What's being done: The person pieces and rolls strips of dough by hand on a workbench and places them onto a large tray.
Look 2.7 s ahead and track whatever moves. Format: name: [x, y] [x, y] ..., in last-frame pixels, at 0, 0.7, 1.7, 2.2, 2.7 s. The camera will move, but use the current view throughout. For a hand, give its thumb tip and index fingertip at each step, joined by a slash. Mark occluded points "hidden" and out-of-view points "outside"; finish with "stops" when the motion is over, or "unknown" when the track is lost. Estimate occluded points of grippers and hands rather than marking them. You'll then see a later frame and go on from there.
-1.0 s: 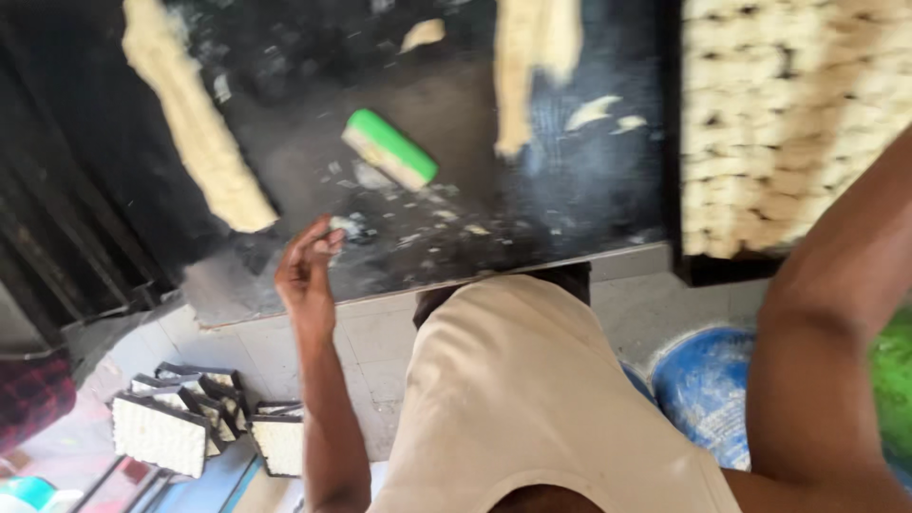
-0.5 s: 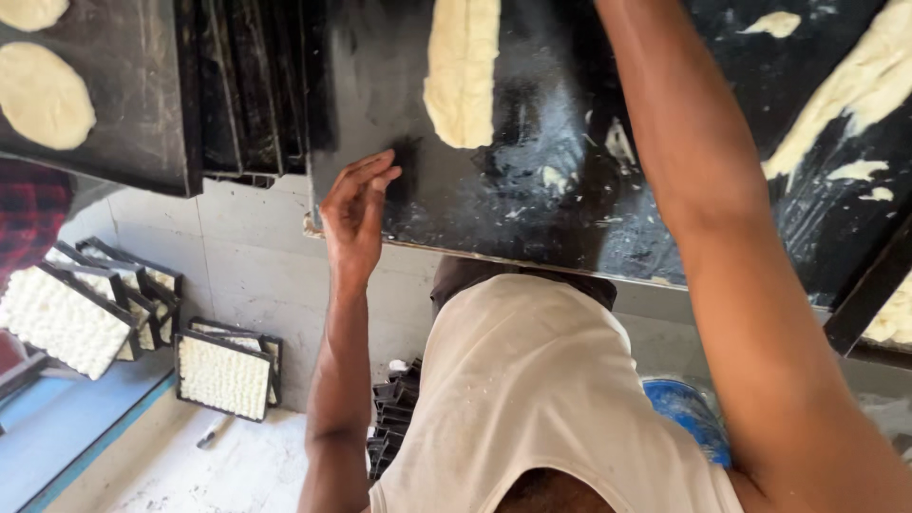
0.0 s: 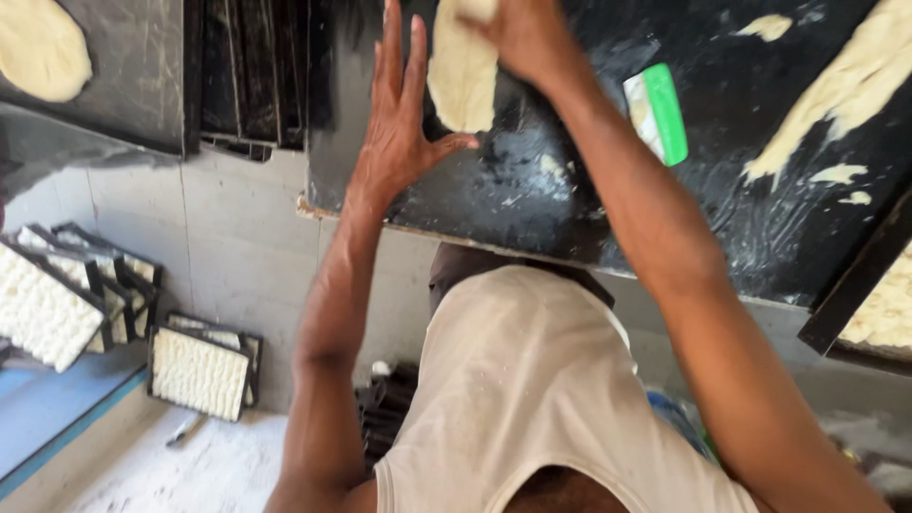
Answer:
long strip of dough: [477, 64] [661, 258] [743, 280] [779, 282] [773, 284]
left hand: [475, 145]/[418, 29] [575, 248]/[566, 222] [671, 282]/[683, 256] [633, 293]/[661, 255] [632, 286]/[644, 249]
right hand: [466, 15]/outside [782, 295]/[831, 272] [684, 331]/[754, 272] [630, 324]/[665, 270] unknown

